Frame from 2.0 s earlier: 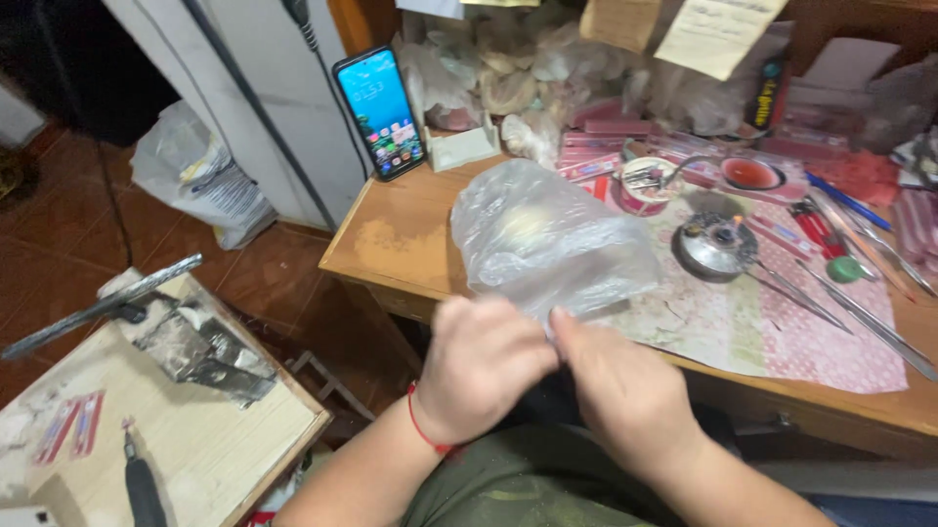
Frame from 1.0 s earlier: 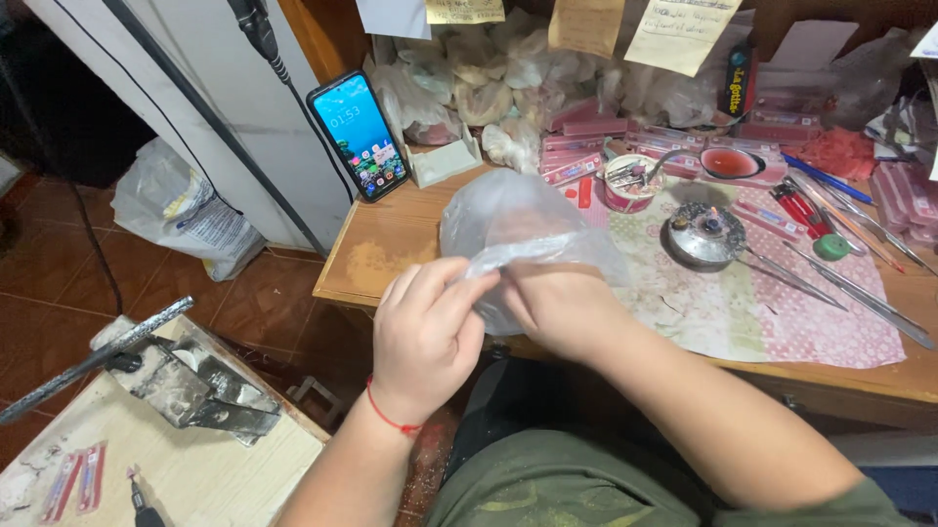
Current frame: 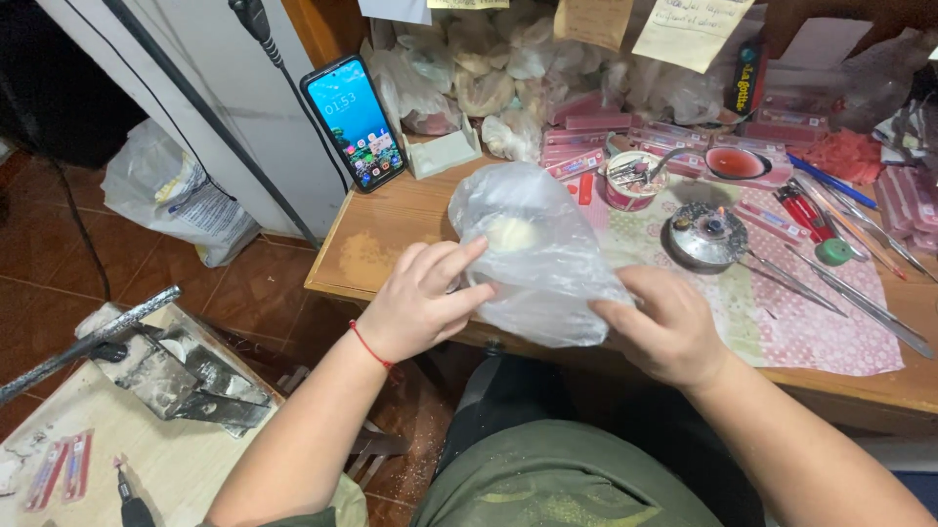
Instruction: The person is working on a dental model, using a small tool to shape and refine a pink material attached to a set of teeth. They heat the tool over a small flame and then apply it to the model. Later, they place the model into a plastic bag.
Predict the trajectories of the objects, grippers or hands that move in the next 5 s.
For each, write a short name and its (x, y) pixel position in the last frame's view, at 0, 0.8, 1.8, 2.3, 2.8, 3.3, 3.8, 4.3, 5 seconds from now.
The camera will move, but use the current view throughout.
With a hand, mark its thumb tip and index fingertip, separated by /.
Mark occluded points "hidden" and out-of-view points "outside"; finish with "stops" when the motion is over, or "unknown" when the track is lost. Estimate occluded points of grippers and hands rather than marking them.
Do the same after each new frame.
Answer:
clear plastic bag with dental model: (531, 252) (500, 247) (481, 242) (477, 245) (482, 246) (480, 247) (489, 227) (479, 249) (462, 245)
left hand: (477, 297)/(486, 289) (455, 274)/(464, 286) (411, 205)/(410, 224) (433, 239)/(412, 211) (417, 242)/(408, 249) (420, 250)/(406, 232) (416, 241)/(404, 234) (412, 255)/(411, 246) (455, 308)/(444, 313)
right hand: (606, 315)/(602, 306) (510, 340)/(513, 334) (420, 214)/(425, 205) (413, 204)/(416, 198) (419, 216)/(422, 211) (429, 249)/(393, 196) (429, 254)/(411, 225) (420, 243)/(422, 232) (417, 181)/(417, 165)

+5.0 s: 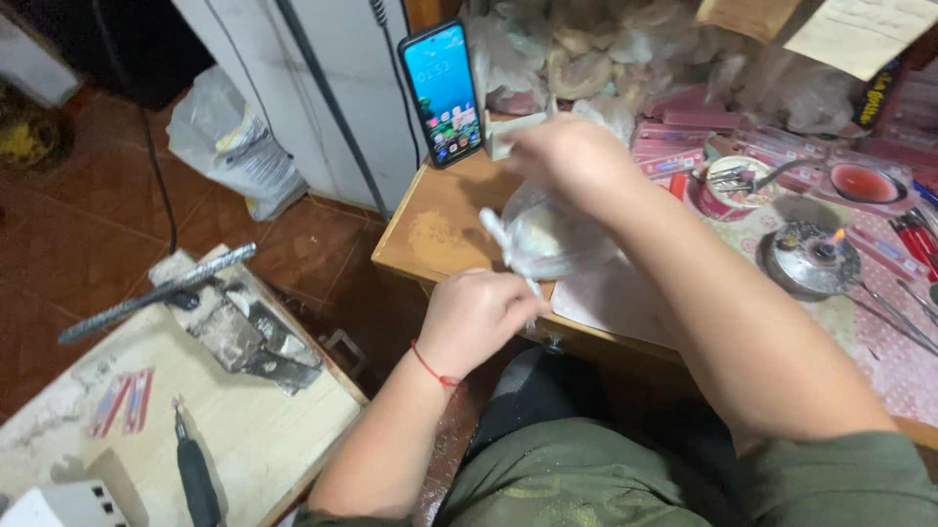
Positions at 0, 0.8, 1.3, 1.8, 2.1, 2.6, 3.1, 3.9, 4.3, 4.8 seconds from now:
clear plastic bag with dental model: (550, 237) (539, 195) (574, 184) stops
green burner cap: outside outside outside (874, 252) (845, 236) (828, 244) (830, 201) (840, 197) stops
round metal alcohol burner: (811, 259) (811, 259) (811, 259) (811, 259) (811, 259) (814, 253) (814, 214) (823, 212) stops
left hand: (542, 304)/(527, 307) (561, 237)/(546, 189) (781, 228)/(810, 189) (790, 161)/(792, 155) (784, 166)/(793, 155) (761, 206)/(781, 118) (758, 207)/(773, 119) (697, 243)/(654, 190) (705, 269)/(657, 200) (670, 269)/(642, 197)
right hand: (510, 164)/(511, 146) (726, 310)/(724, 245) outside (883, 260)/(913, 250) (869, 244)/(880, 231) (793, 279)/(857, 221) (787, 238)/(853, 193) (647, 340)/(647, 276) (717, 296)/(775, 245) (862, 376)/outside

